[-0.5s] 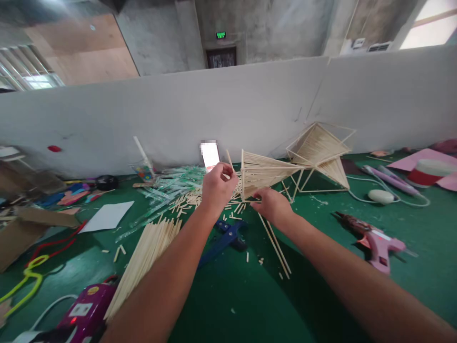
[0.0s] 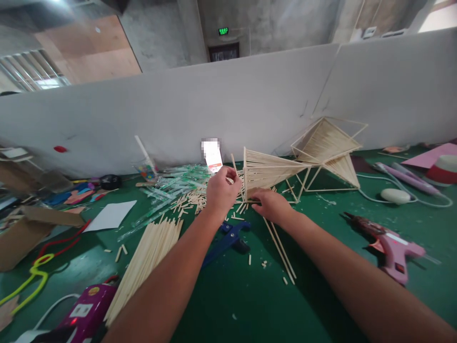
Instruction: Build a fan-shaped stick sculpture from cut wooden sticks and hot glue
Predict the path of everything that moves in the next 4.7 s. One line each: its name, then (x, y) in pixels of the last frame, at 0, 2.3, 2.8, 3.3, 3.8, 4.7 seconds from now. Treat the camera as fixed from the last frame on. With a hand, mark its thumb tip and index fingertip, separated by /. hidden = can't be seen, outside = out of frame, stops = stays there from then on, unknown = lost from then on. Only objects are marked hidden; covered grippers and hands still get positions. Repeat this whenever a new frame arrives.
thin wooden stick: (236, 171) (247, 181) (246, 179) (247, 178) (237, 202) (254, 251)
left hand: (237, 178)/(238, 176) (245, 169)/(254, 167) (242, 169)/(244, 172) (237, 170)/(239, 175) (215, 197)/(216, 200) (232, 254)/(236, 254)

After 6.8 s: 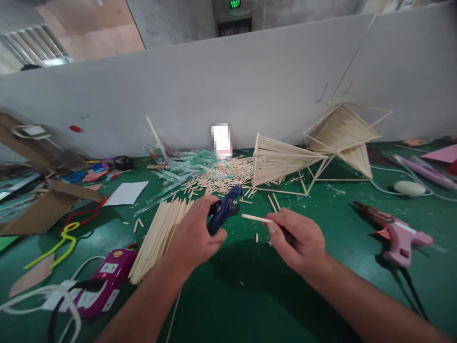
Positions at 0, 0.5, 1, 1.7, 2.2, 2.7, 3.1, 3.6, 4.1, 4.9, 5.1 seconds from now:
blue cutting pliers: (223, 211) (241, 231) (246, 237) (245, 238) (244, 237) (242, 233) (240, 235) (240, 237) (241, 232) stops
thin wooden stick: (276, 223) (274, 232) (269, 232) (269, 233) (268, 232) (265, 229) (261, 232) (262, 234) (263, 230) (262, 227) (261, 230)
left hand: (218, 226)/(221, 202) (233, 241)/(242, 212) (237, 244)/(244, 216) (241, 243)/(241, 228) (240, 244)/(240, 226) (241, 240)/(240, 224) (237, 240)/(237, 224) (236, 241)/(237, 227) (238, 238)/(240, 222) stops
right hand: (271, 225)/(263, 226) (270, 236)/(265, 237) (268, 242)/(269, 249) (268, 241)/(275, 253) (267, 239)/(271, 252) (267, 235)/(268, 243) (260, 235)/(270, 250) (257, 242)/(269, 254) (262, 230)/(270, 250) (258, 232)/(265, 245) (259, 234)/(267, 250)

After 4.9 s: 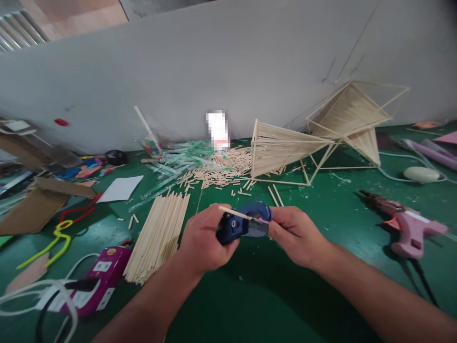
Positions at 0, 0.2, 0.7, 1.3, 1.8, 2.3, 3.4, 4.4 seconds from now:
blue cutting pliers: (236, 225) (236, 228) (239, 236) (240, 235) (237, 222) (236, 229) (242, 240) (246, 247)
thin wooden stick: (261, 222) (259, 226) (261, 236) (262, 235) (260, 217) (259, 229) (263, 246) (267, 252)
left hand: (234, 232)/(234, 214) (233, 235)/(235, 218) (237, 240)/(238, 225) (238, 239)/(238, 227) (233, 229)/(233, 215) (232, 234)/(236, 219) (237, 238)/(238, 229) (238, 245)/(240, 234)
right hand: (256, 228)/(264, 241) (257, 230)/(265, 247) (263, 235)/(275, 258) (265, 233)/(276, 256) (254, 223)/(259, 234) (260, 227)/(267, 250) (265, 247)/(280, 267) (265, 251)/(286, 273)

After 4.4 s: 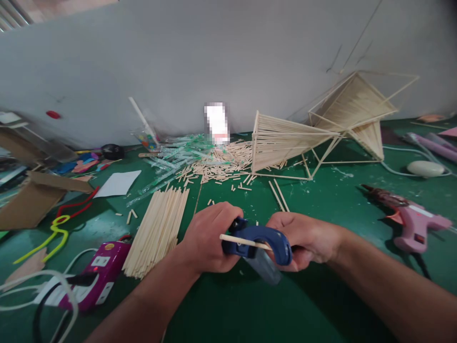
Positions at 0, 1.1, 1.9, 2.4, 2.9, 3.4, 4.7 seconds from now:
blue cutting pliers: (246, 242) (235, 216) (233, 204) stops
thin wooden stick: (268, 248) (259, 213) (261, 207) (260, 212) (262, 213) (262, 214) (282, 222)
left hand: (239, 240)/(240, 229) (234, 225)/(235, 203) (233, 215)/(228, 191) (236, 213)/(231, 188) (237, 213)/(237, 207) (240, 216)/(230, 227) (182, 214)/(177, 217)
right hand: (267, 246)/(288, 269) (255, 221)/(257, 221) (261, 209)/(258, 211) (256, 210)/(258, 216) (256, 210)/(261, 218) (251, 214)/(261, 223) (270, 203)/(271, 212)

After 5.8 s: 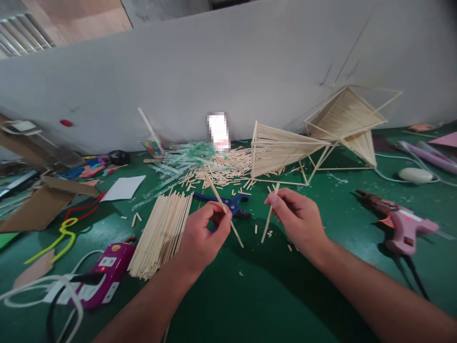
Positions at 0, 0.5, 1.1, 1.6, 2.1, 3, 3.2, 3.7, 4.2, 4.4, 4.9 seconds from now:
thin wooden stick: (270, 212) (262, 219) (258, 219) (255, 218) (262, 210) (273, 208) (273, 209) (259, 215) (256, 214) (254, 216) (253, 216)
thin wooden stick: (226, 214) (245, 207) (253, 206) (252, 204) (237, 179) (230, 249) (231, 250) (230, 182) (248, 204) (248, 202) (252, 201)
left hand: (229, 214)/(230, 217) (245, 228)/(245, 228) (251, 233)/(255, 230) (251, 234)/(258, 230) (231, 210)/(234, 207) (226, 208)/(228, 201) (227, 209)/(229, 202) (232, 210)/(233, 208) (250, 226)/(255, 223) stops
right hand: (271, 197)/(267, 206) (262, 212)/(259, 217) (256, 223)/(251, 227) (254, 223)/(244, 224) (269, 196)/(262, 203) (274, 186)/(270, 196) (274, 186)/(269, 197) (262, 214)/(254, 216) (259, 210)/(251, 219) (257, 213)/(246, 215) (254, 216)/(242, 216)

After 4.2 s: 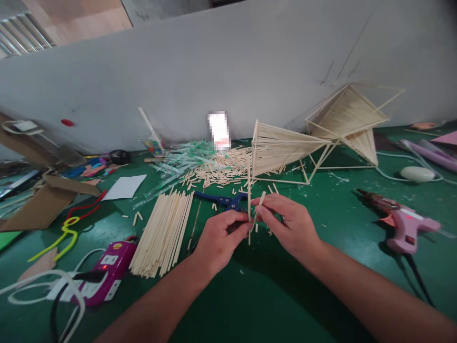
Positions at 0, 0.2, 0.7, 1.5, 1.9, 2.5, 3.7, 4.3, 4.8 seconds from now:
blue cutting pliers: (230, 204) (230, 204) (230, 204) (230, 204) (227, 209) (216, 206) (236, 219) (223, 191) (238, 205)
thin wooden stick: (257, 212) (255, 215) (253, 214) (253, 215) (252, 216) (252, 216) (252, 223) (289, 219) hidden
thin wooden stick: (249, 203) (248, 200) (253, 200) (252, 204) (250, 204) (250, 206) (248, 206) (249, 189) (263, 206)
left hand: (251, 224)/(256, 222) (250, 225)/(256, 220) (250, 225)/(257, 221) (233, 218)/(241, 204) (218, 226)/(224, 195) (199, 223)/(211, 189) (213, 234)/(208, 224) (221, 207)/(219, 211) (231, 219)/(230, 213)
right hand: (260, 209)/(252, 218) (258, 212)/(247, 214) (255, 215)/(243, 214) (253, 218)/(249, 226) (253, 217)/(250, 225) (253, 217)/(248, 223) (254, 220)/(250, 227) (274, 197)/(279, 205) (264, 200)/(258, 210)

